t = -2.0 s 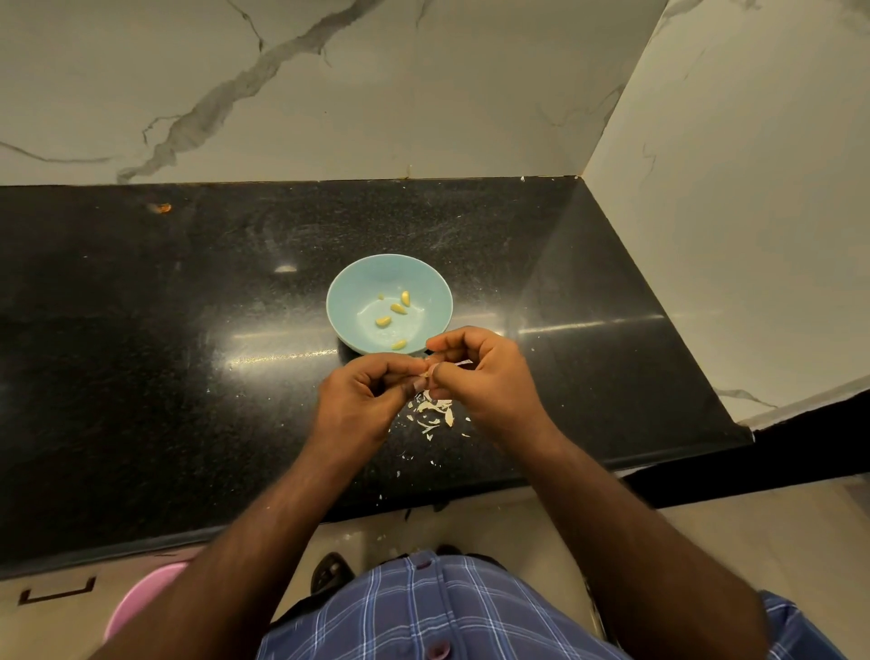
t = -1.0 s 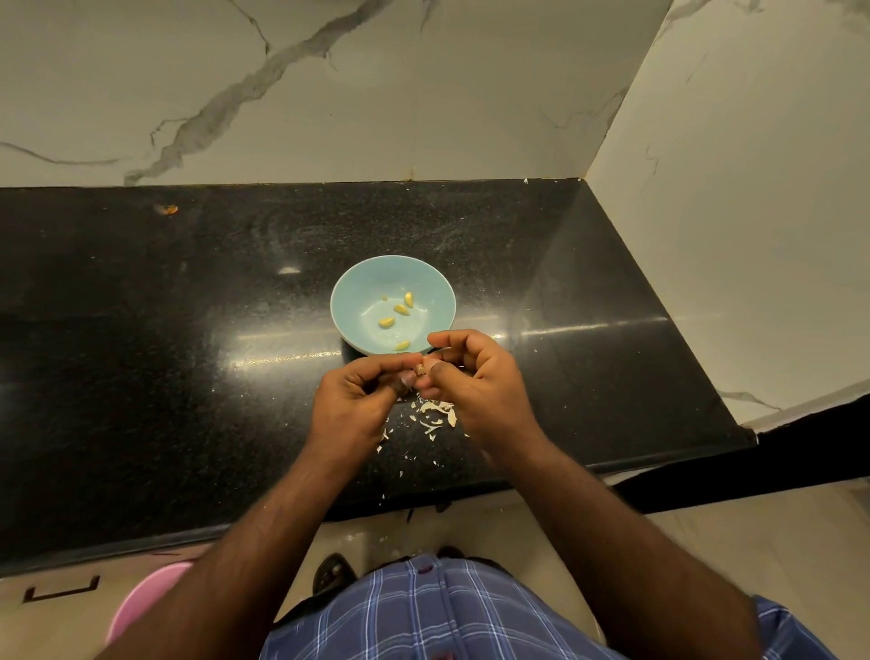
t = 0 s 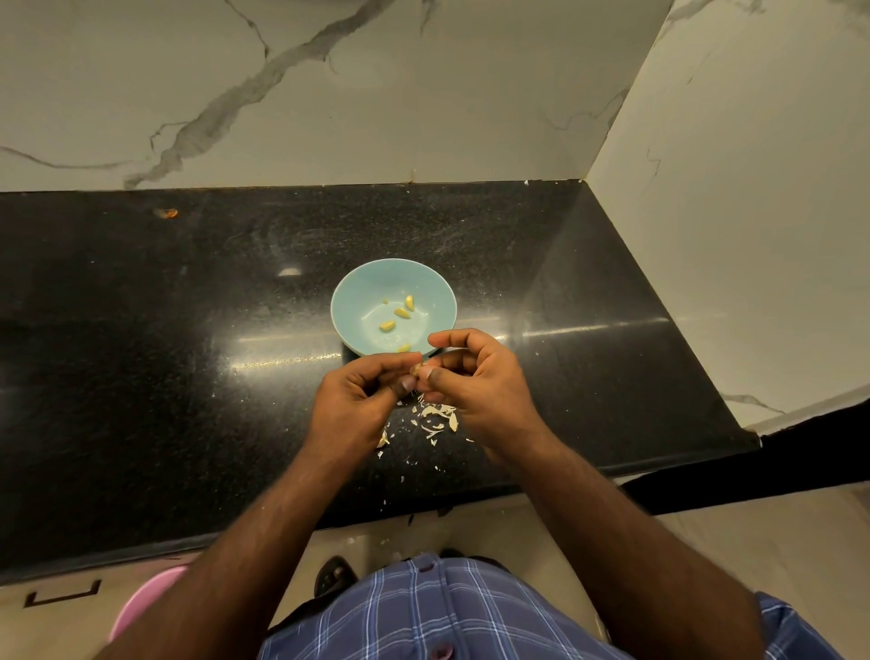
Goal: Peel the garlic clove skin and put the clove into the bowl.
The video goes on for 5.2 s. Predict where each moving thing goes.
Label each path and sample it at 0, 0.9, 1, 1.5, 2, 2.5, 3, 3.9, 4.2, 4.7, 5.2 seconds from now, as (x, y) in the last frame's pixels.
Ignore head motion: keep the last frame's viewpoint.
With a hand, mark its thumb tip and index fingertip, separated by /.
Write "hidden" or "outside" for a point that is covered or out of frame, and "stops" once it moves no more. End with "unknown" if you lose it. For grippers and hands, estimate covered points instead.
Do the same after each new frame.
left hand: (413, 383)/(420, 357) (402, 370)/(410, 352) (402, 370)/(411, 358) (414, 370)/(410, 364) (410, 372)/(415, 362) (409, 367)/(409, 355) (416, 368)/(411, 351) (414, 369)/(410, 354) (408, 369)/(407, 354) (410, 362)/(414, 355) (414, 358)/(423, 359)
right hand: (423, 372)/(431, 342) (445, 390)/(442, 380) (446, 393)/(442, 380) (423, 372)/(421, 361) (435, 361)/(429, 344) (434, 362)/(428, 335) (434, 363)/(434, 334) (431, 364)/(434, 340) (432, 364)/(428, 339) (425, 369)/(416, 348) (421, 365)/(421, 352)

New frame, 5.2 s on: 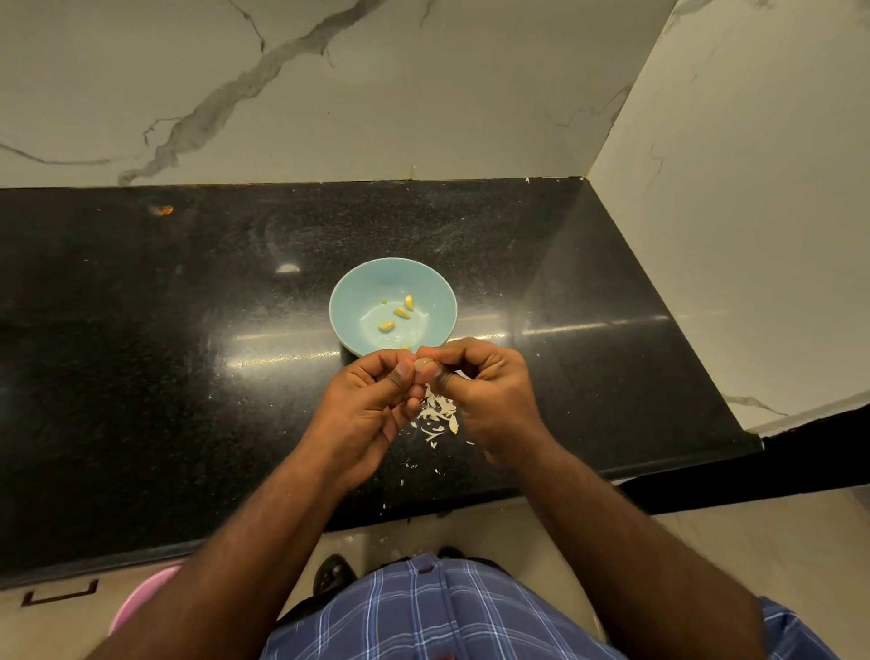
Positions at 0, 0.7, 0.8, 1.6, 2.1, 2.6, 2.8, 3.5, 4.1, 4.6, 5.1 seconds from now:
left hand: (414, 362)/(423, 363) (410, 363)/(422, 367) (411, 363)/(422, 364) (417, 373)/(419, 360) (412, 371)/(413, 358) (423, 376)/(427, 364) (422, 376)/(430, 363) (420, 373)/(422, 362) (416, 373)/(422, 367) (412, 366)/(415, 367) (420, 379)/(423, 357)
right hand: (421, 369)/(421, 355) (427, 361)/(417, 357) (430, 360)/(421, 349) (453, 351)/(447, 340) (433, 374)/(429, 364) (425, 372)/(429, 386) (427, 380)/(427, 389) (420, 368)/(423, 374) (430, 378)/(427, 384) (423, 372)/(424, 382) (430, 358)/(431, 352)

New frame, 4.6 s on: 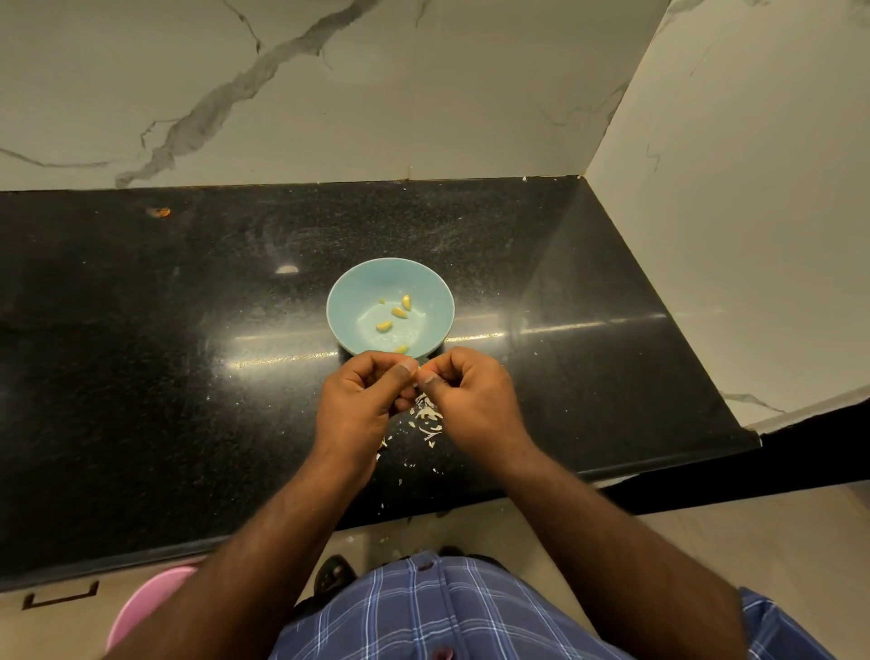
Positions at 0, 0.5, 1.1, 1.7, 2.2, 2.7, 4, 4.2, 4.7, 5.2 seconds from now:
left hand: (409, 366)/(413, 366) (417, 378)/(420, 356) (420, 387)/(421, 366) (420, 392)/(421, 370) (424, 388)/(420, 368) (426, 394)/(423, 372) (409, 380)/(408, 363) (407, 379)/(407, 363) (409, 376)/(408, 364) (415, 381)/(419, 366)
right hand: (421, 371)/(421, 381) (428, 357)/(429, 351) (428, 375)/(430, 365) (435, 383)/(429, 362) (442, 367)/(429, 363) (433, 382)/(432, 363) (463, 372)/(442, 369) (465, 363)/(449, 369) (440, 374)/(439, 358) (428, 374)/(432, 387)

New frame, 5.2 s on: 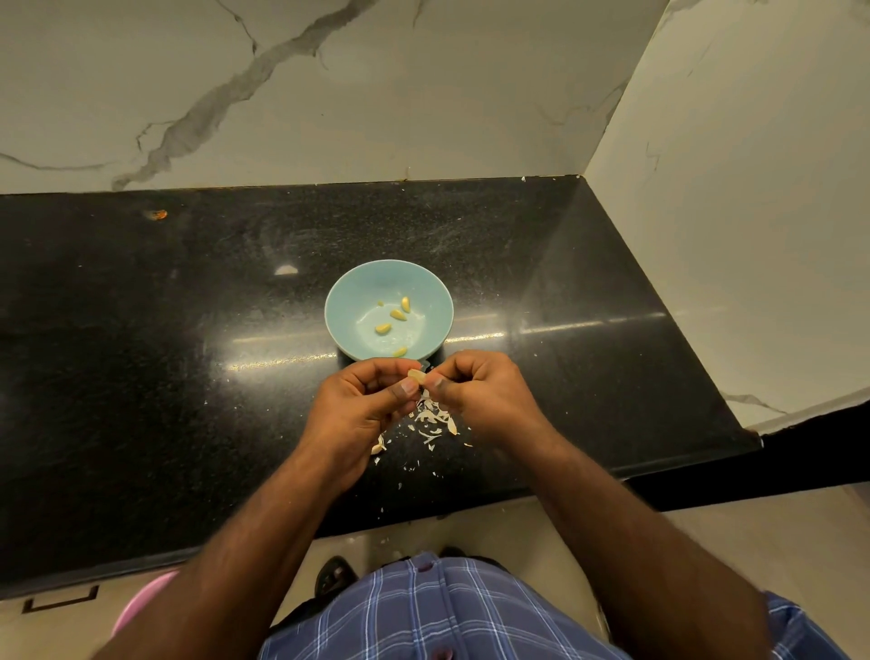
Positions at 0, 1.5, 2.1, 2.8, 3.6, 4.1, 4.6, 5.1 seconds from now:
pale yellow garlic clove: (416, 376) (420, 379) (404, 373) (418, 386) (418, 384) (412, 381) (418, 390) (420, 394)
left hand: (414, 385)/(417, 370) (422, 387)/(401, 367) (400, 377)/(397, 359) (414, 393)/(418, 379) (413, 391)/(413, 377) (410, 390)/(408, 373) (411, 390)/(416, 383) (419, 390)/(426, 388)
right hand: (427, 378)/(431, 391) (431, 374)/(424, 350) (442, 391)/(436, 368) (429, 381)/(428, 401) (428, 384)/(428, 395) (422, 381)/(416, 383) (429, 379)/(426, 387) (429, 380)/(423, 384)

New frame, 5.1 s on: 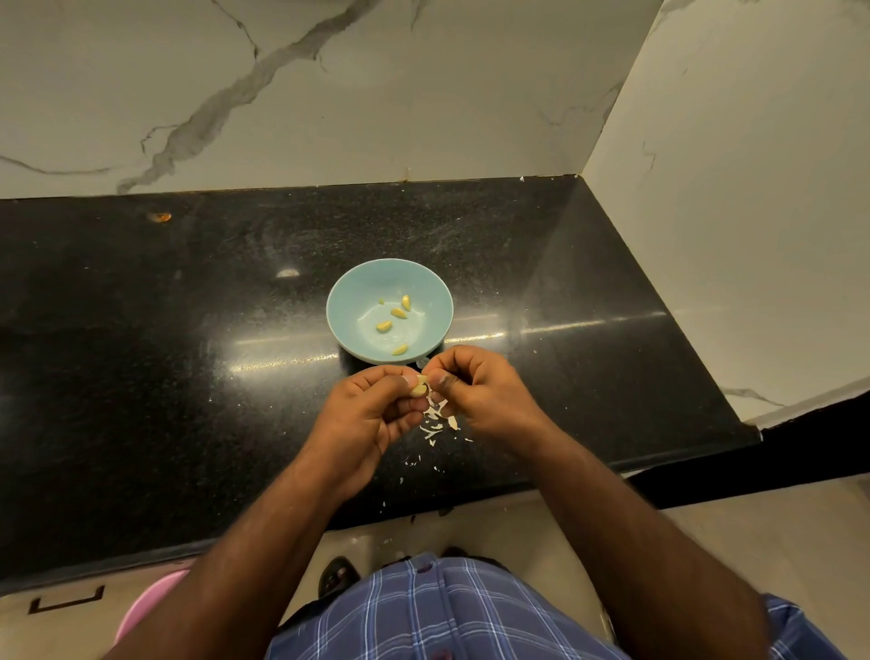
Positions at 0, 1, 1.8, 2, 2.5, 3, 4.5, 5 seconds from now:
pale yellow garlic clove: (420, 388) (412, 385) (413, 390) (423, 388) (418, 388) (422, 388) (418, 312) (414, 311)
left hand: (419, 384)/(427, 381) (405, 380)/(408, 377) (413, 383)/(400, 364) (417, 384)/(404, 361) (409, 385)/(401, 365) (417, 381)/(418, 382) (341, 412)/(346, 398) (351, 440)/(349, 432)
right hand: (430, 374)/(423, 378) (443, 383)/(441, 359) (421, 386)/(417, 381) (436, 378)/(432, 377) (460, 385)/(448, 366) (426, 390)/(413, 375) (420, 323)/(414, 326) (370, 445)/(376, 429)

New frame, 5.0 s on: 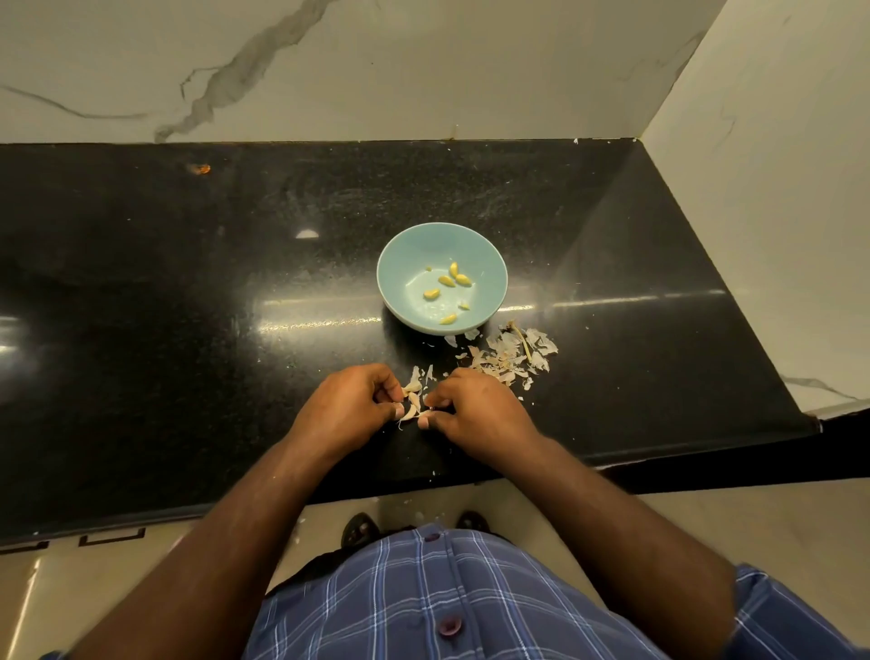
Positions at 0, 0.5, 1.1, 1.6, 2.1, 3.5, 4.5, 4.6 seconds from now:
pinkish unpeeled garlic clove: (413, 401) (435, 385) (470, 359) (482, 360) (486, 359) (489, 366) (485, 361) (484, 360)
left hand: (401, 409)/(400, 401) (437, 380)/(436, 382) (461, 359)/(472, 362) (484, 358)/(491, 364) (490, 361)/(485, 355) (482, 372)/(494, 354) (474, 368)/(485, 351) (476, 370)/(484, 352)
right hand: (420, 415)/(425, 400) (445, 381)/(439, 382) (490, 373)/(491, 373) (493, 361)/(487, 349) (490, 359)/(490, 355) (497, 371)/(502, 354) (495, 364)/(499, 350) (492, 365)/(499, 350)

